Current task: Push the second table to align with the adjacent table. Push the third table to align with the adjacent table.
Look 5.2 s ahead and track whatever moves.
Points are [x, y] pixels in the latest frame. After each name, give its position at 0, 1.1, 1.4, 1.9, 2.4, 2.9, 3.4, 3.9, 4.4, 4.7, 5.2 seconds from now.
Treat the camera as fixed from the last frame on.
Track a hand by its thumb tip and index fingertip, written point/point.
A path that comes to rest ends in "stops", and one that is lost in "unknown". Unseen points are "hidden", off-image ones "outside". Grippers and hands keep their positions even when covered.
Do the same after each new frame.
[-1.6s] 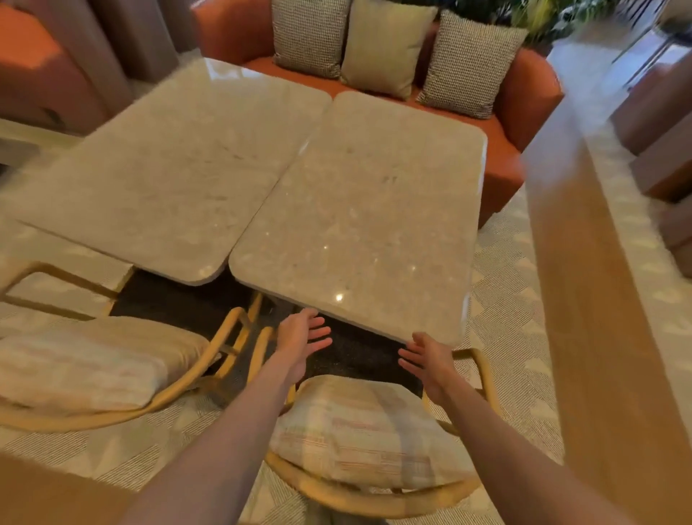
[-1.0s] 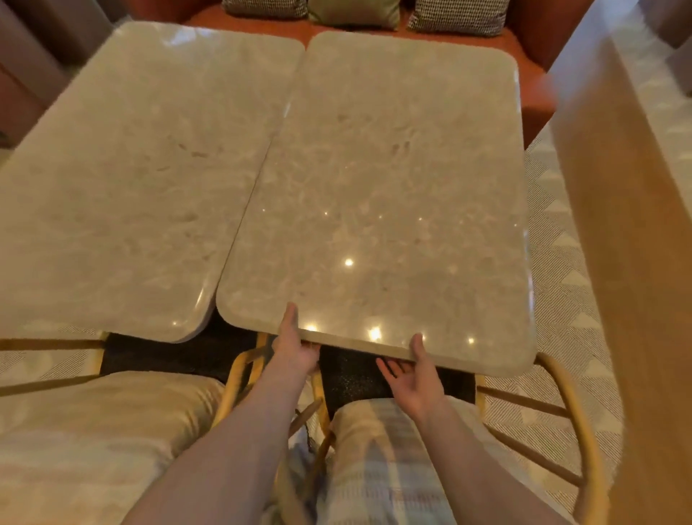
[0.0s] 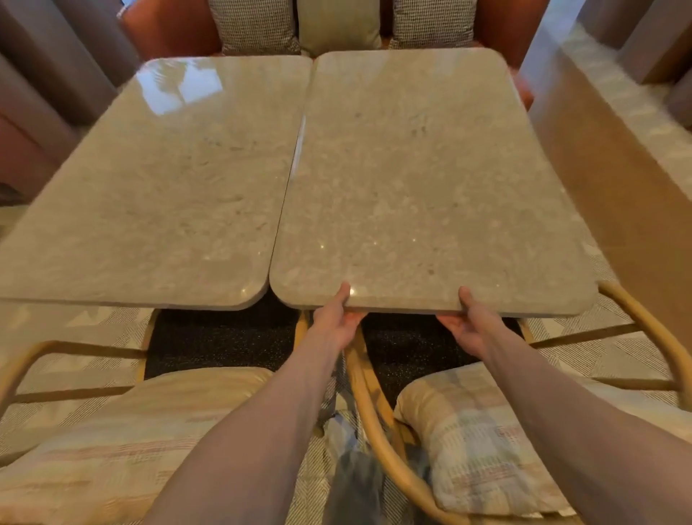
beige marble table: [419, 162] [451, 166] [451, 166] [451, 166] [451, 166] [451, 166] hidden hidden hidden hidden hidden

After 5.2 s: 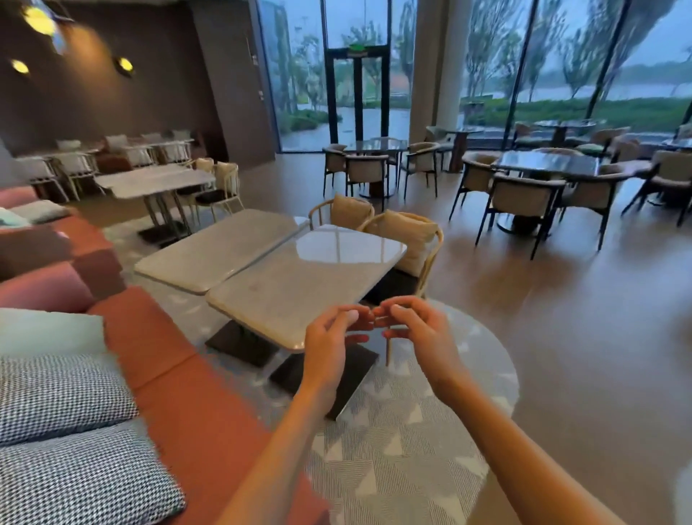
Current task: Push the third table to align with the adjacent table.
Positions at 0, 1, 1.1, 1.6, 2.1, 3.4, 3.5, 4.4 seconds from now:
left hand: [354, 310]/[370, 310] [476, 174]/[481, 175] [473, 172]/[477, 172] [448, 149]/[449, 149] [408, 144]/[411, 142] [288, 164]/[285, 162] [282, 169]/[279, 167] [237, 194]/[233, 192]
right hand: [395, 303]/[381, 305] [514, 173]/[508, 174] [509, 171]/[504, 172] [463, 149]/[460, 149] [413, 137]/[411, 139] [281, 154]/[282, 156] [272, 160]/[273, 162] [226, 190]/[228, 190]

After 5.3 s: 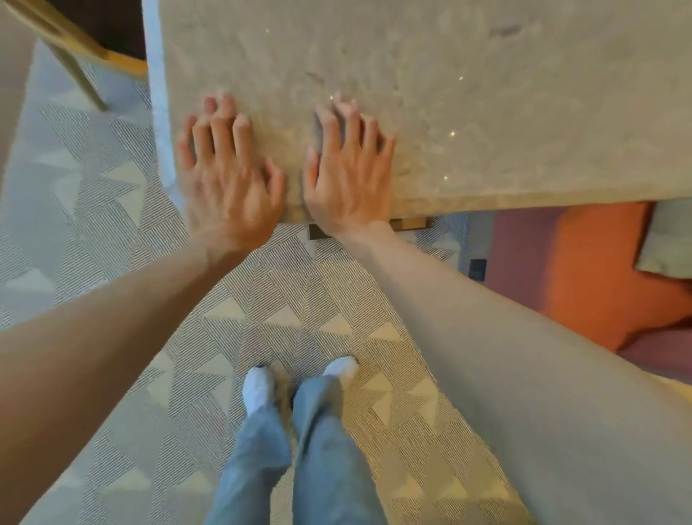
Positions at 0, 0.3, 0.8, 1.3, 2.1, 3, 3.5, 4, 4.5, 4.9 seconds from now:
grey marble table: [443, 76] [441, 67] [422, 56] [419, 24] [397, 1] outside [529, 59] [554, 64] [569, 87] [578, 83]
left hand: [267, 163]/[236, 126] [263, 162]/[236, 123] [262, 161]/[238, 126] [222, 115]/[202, 81] [184, 64]/[166, 22] [554, 163]/[550, 117] [680, 165]/[670, 140] [686, 167]/[674, 134] outside/[674, 131] outside/[678, 128]
right hand: [314, 153]/[324, 113] [312, 153]/[325, 112] [314, 152]/[325, 108] [281, 115]/[298, 76] [242, 71]/[262, 33] [618, 176]/[627, 169] [690, 157]/outside [685, 164]/[691, 143] [681, 164]/[687, 141] [680, 159]/[688, 139]

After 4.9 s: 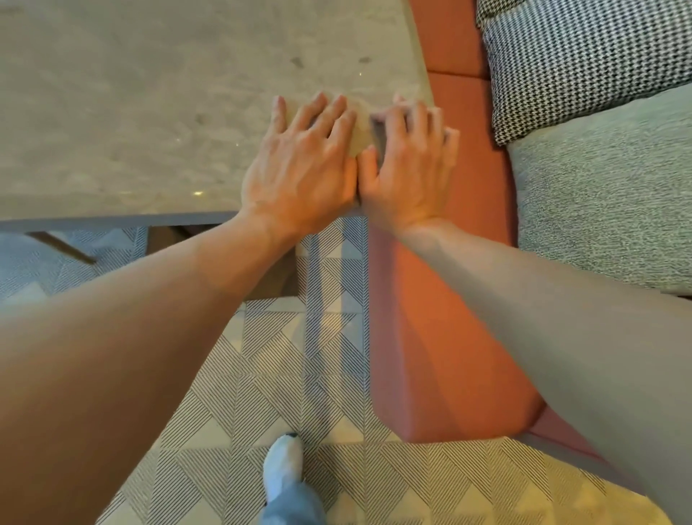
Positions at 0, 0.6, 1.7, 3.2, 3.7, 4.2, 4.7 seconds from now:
grey marble table: [162, 81] [168, 84] hidden outside [27, 8] stops
right hand: [368, 149]/[376, 124] [383, 132]/[389, 105] unknown

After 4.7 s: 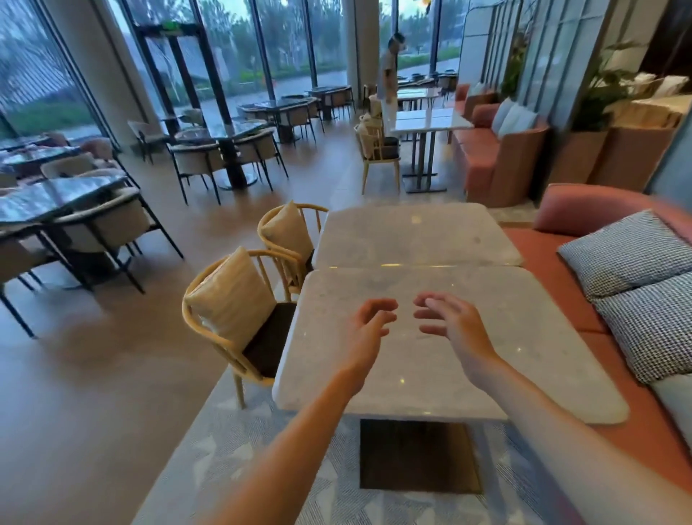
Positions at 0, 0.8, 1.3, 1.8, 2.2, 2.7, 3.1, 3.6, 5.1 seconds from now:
grey marble table: [438, 330] [438, 330] [438, 330] [438, 330] [438, 330] [438, 330] [448, 343] [452, 341] [445, 325]
left hand: [386, 311]/[396, 303] [507, 276]/[520, 270] [481, 284]/[486, 276] [488, 325]/[489, 316] [524, 358]/[519, 347] [597, 342]/[600, 344] [594, 348]/[585, 350] [599, 349]/[585, 351] [547, 319]/[548, 311]
right hand: [430, 300]/[416, 298] [526, 274]/[516, 274] [495, 268]/[491, 267] [485, 316]/[478, 319] [513, 359]/[507, 362] [568, 325]/[575, 324] [565, 326]/[560, 343] [570, 335]/[565, 345] [551, 320]/[546, 315]

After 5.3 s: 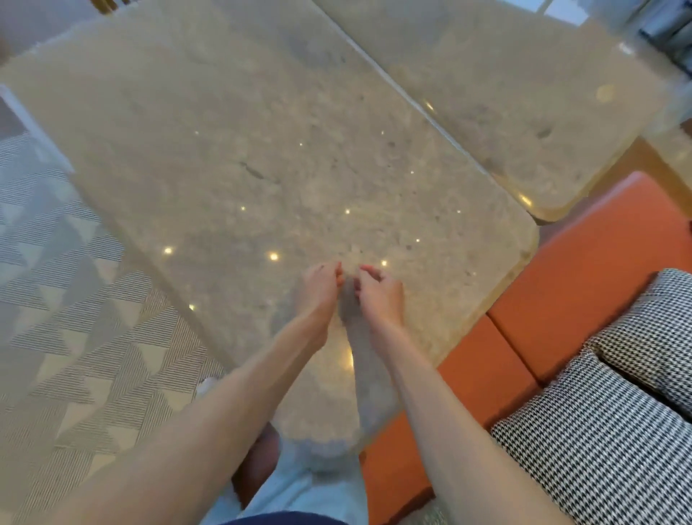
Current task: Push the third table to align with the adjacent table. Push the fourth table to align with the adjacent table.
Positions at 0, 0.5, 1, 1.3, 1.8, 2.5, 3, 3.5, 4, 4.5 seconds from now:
left hand: [337, 269]/[347, 272] outside unknown
right hand: [356, 274]/[352, 270] outside unknown

